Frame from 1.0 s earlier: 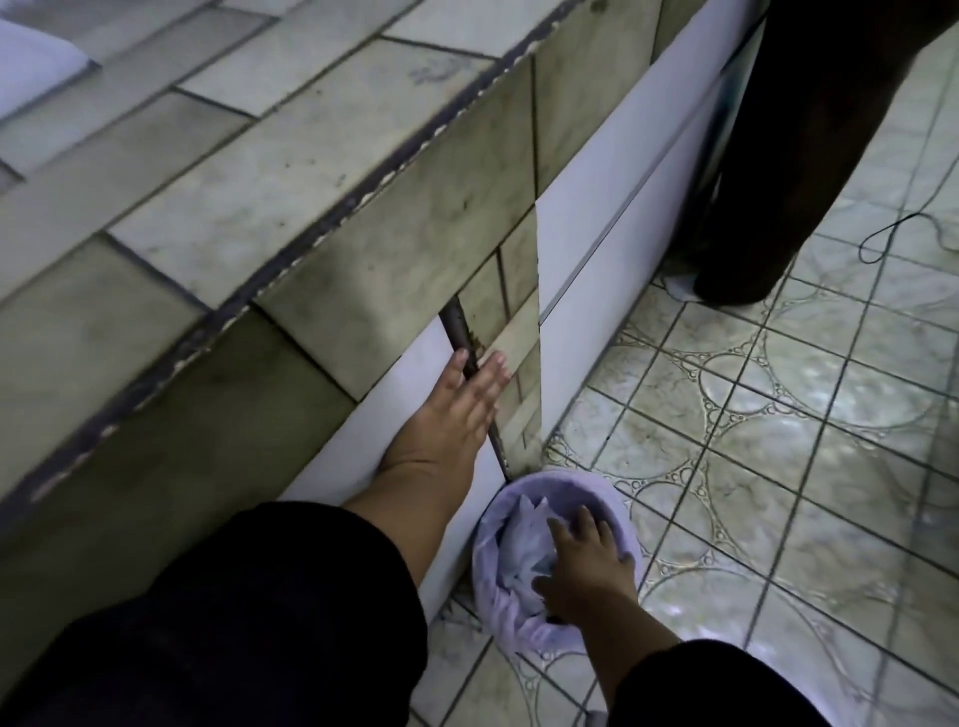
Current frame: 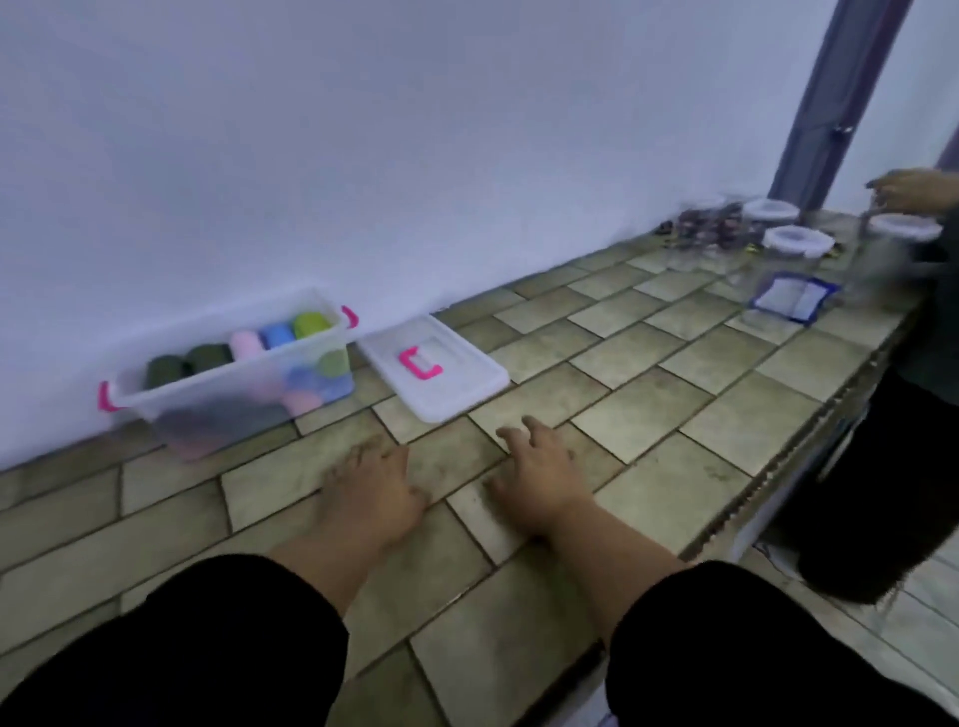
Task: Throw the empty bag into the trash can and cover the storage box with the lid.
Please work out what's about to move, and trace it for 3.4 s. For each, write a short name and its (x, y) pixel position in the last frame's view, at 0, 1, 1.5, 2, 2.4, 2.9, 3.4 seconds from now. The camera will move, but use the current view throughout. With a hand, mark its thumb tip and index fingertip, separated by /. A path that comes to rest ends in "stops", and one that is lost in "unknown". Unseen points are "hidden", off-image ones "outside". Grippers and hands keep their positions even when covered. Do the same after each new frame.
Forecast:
clear lid with pink handle: (432, 366) (435, 345) (271, 273) (259, 356) (259, 359) (255, 356) (251, 354)
left hand: (429, 487)/(407, 449) (408, 476)/(384, 440) (77, 328)/(81, 336) (109, 351)/(101, 375) (114, 357)/(87, 369) (129, 348)/(79, 385) (123, 339)/(98, 367)
right hand: (488, 472)/(500, 428) (474, 342)/(499, 324) (311, 180)/(325, 148) (317, 284)/(322, 291) (310, 291)/(321, 290) (304, 295)/(337, 295) (299, 288)/(322, 274)

